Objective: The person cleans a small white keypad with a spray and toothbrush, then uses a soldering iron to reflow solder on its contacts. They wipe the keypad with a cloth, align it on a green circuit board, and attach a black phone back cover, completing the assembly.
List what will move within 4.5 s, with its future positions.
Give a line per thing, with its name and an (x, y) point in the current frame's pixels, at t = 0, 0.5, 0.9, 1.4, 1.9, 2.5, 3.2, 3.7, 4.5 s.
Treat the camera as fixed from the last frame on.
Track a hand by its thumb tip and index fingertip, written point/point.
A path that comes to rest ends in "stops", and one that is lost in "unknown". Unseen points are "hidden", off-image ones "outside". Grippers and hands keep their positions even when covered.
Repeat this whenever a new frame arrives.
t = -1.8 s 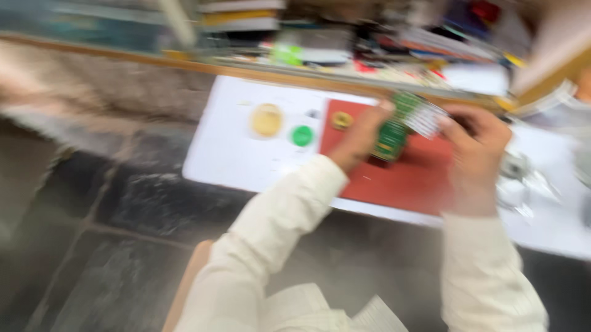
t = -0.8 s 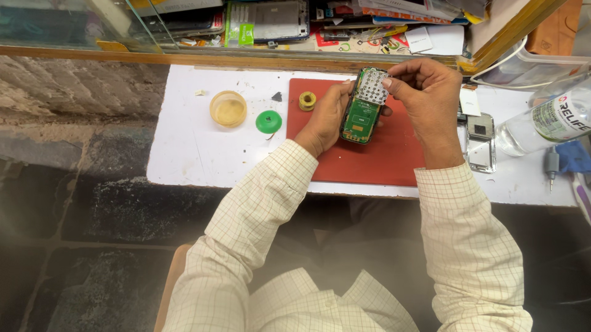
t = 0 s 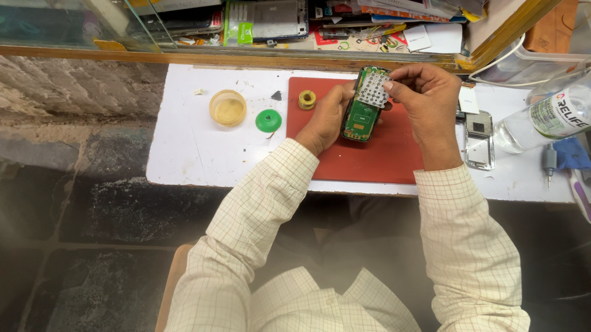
left hand: (350, 89)/(381, 85) (358, 106)/(382, 86) (373, 107)/(378, 80) (373, 101)/(382, 79) (373, 94)/(383, 81) stops

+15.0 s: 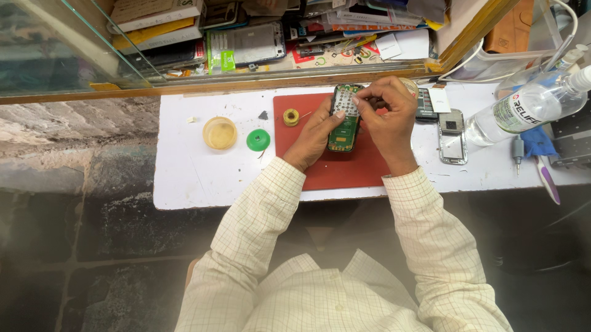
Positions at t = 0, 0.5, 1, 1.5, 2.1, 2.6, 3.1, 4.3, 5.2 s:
left hand: (342, 110)/(351, 98) (342, 110)/(351, 98) (340, 109)/(350, 96) (339, 107)/(351, 98) (338, 108)/(349, 97) (339, 109)/(346, 91) (335, 113)/(344, 99) (337, 114)/(344, 105) (333, 109)/(334, 94)
right hand: (356, 98)/(359, 94) (356, 101)/(359, 98) (359, 95)/(364, 82) (366, 99)/(360, 91) (361, 101)/(360, 87) (349, 105)/(360, 81) (348, 104)/(358, 83) (347, 106)/(355, 84) (353, 110)/(350, 95)

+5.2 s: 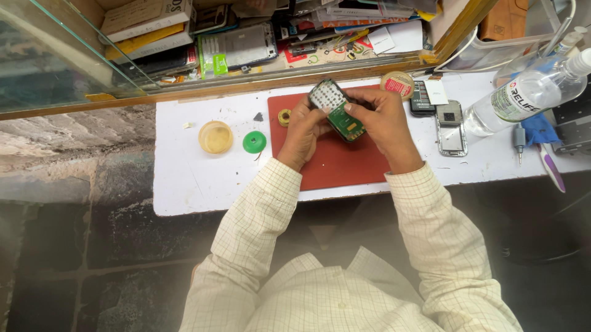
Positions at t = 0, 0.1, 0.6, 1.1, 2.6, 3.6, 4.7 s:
green phone circuit board: (337, 110) (337, 114) (342, 120) (344, 119) (344, 125) (345, 112) (344, 117)
small white keypad sheet: (327, 97) (325, 102) (327, 113) (329, 112) (328, 121) stops
left hand: (325, 108)/(326, 93) (328, 108)/(324, 94) (333, 110)/(327, 101) (331, 107)/(330, 100) (335, 116)/(330, 107) (328, 106)/(326, 99) (332, 110)/(326, 106)
right hand: (345, 108)/(341, 93) (347, 111)/(340, 98) (343, 112)/(341, 103) (345, 108)/(342, 102) (344, 116)/(339, 110) (345, 109)/(350, 93) (341, 111)/(350, 103)

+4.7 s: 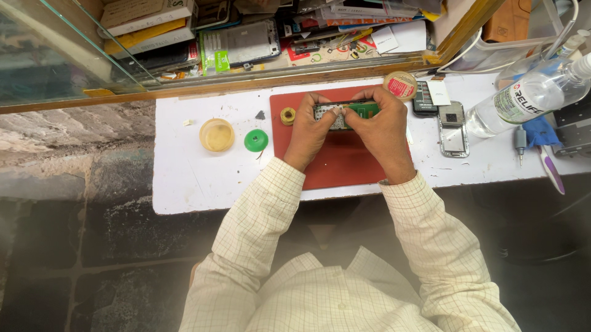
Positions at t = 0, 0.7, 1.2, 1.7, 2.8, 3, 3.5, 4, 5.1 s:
green phone circuit board: (348, 115) (349, 114) (356, 110) (357, 111) (362, 108) (364, 106) (363, 107) (360, 103) (357, 101)
small white keypad sheet: (331, 116) (333, 115) (339, 109) (341, 110) (345, 106) (347, 104) (345, 107) (341, 106) (339, 105)
left hand: (336, 108)/(329, 105) (335, 107)/(329, 102) (331, 102)/(339, 98) (333, 104)/(341, 99) (323, 109)/(339, 90) (340, 115)/(336, 85) (340, 110)/(342, 92) stops
right hand: (345, 110)/(355, 102) (348, 108)/(355, 101) (358, 103)/(363, 95) (360, 104)/(364, 97) (365, 99)/(369, 92) (366, 98)/(372, 89) (367, 99)/(372, 89) (385, 214)/(388, 187) (361, 171)/(379, 119)

